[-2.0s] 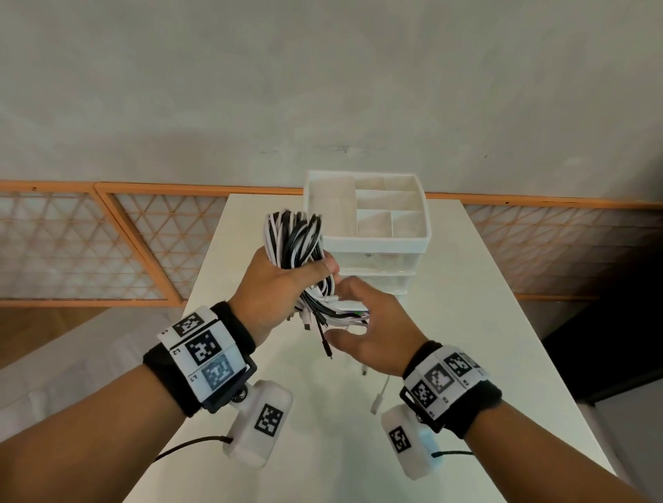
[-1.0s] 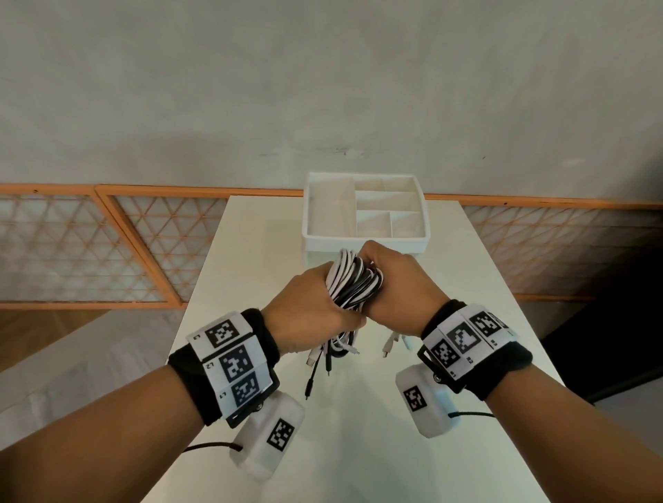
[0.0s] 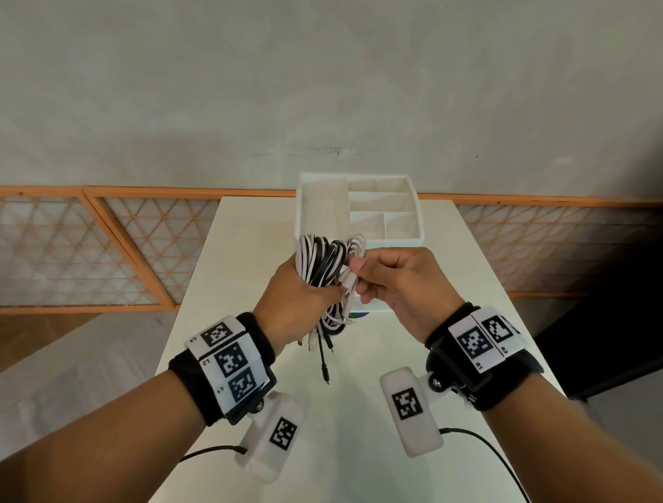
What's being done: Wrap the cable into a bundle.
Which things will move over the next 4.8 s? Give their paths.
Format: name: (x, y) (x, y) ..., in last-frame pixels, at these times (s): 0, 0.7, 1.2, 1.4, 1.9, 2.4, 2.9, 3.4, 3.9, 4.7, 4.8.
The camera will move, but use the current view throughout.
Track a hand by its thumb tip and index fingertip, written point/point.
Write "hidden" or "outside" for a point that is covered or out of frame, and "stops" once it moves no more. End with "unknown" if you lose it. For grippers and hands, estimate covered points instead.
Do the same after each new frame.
bundle of black and white cables: (327, 280) (332, 280) (330, 279) (329, 278) (326, 282) (324, 280) (326, 290) (322, 292) (323, 293) (321, 268) (320, 268)
left hand: (340, 290)/(347, 273) (359, 295)/(359, 282) (343, 298)/(358, 285) (341, 298)/(355, 280) (340, 296)/(350, 283) (340, 294)/(352, 279) (349, 307)/(354, 288) (349, 310)/(354, 290) (352, 312)/(353, 290) (352, 283)/(341, 261) (345, 282)/(327, 258)
right hand: (354, 264)/(350, 271) (354, 281)/(347, 274) (348, 286)/(355, 276) (352, 261)/(348, 273) (347, 282)/(344, 282) (353, 254)/(359, 259) (341, 267)/(352, 249) (336, 287)/(349, 260) (331, 294)/(353, 268) (311, 309)/(321, 253) (313, 305)/(319, 248)

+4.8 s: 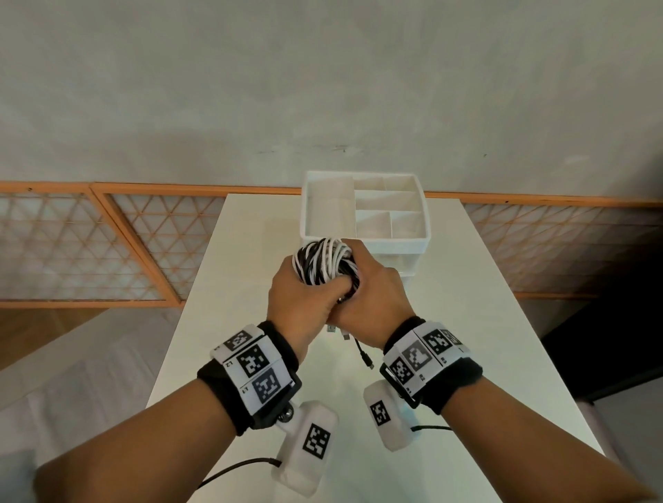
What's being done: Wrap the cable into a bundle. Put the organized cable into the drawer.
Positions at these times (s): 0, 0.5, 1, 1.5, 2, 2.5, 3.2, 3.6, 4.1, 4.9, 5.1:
bundle of black and white cables: (325, 268) (326, 273) (328, 279) (322, 280) (324, 283) (325, 282) (373, 307) (395, 289) (391, 268) (342, 299) (351, 304)
clear plastic drawer: hidden hidden hidden hidden hidden hidden (350, 300) (365, 295) (352, 313) (359, 315) (359, 315)
left hand: (350, 282)/(333, 257) (339, 284)/(338, 262) (347, 308)/(349, 289) (333, 288)/(322, 280) (333, 289)/(315, 285) (328, 286)/(315, 278) (347, 314)/(340, 303) (364, 285)/(362, 284) (363, 334)/(363, 334) (341, 308)/(338, 263) (344, 314)/(340, 275)
right hand: (317, 305)/(325, 247) (314, 313)/(328, 247) (313, 320)/(324, 263) (311, 318)/(321, 260) (309, 314)/(322, 263) (314, 304)/(323, 257) (361, 336)/(371, 291) (385, 318)/(394, 277) (380, 297)/(388, 254) (340, 326)/(334, 283) (342, 331)/(338, 286)

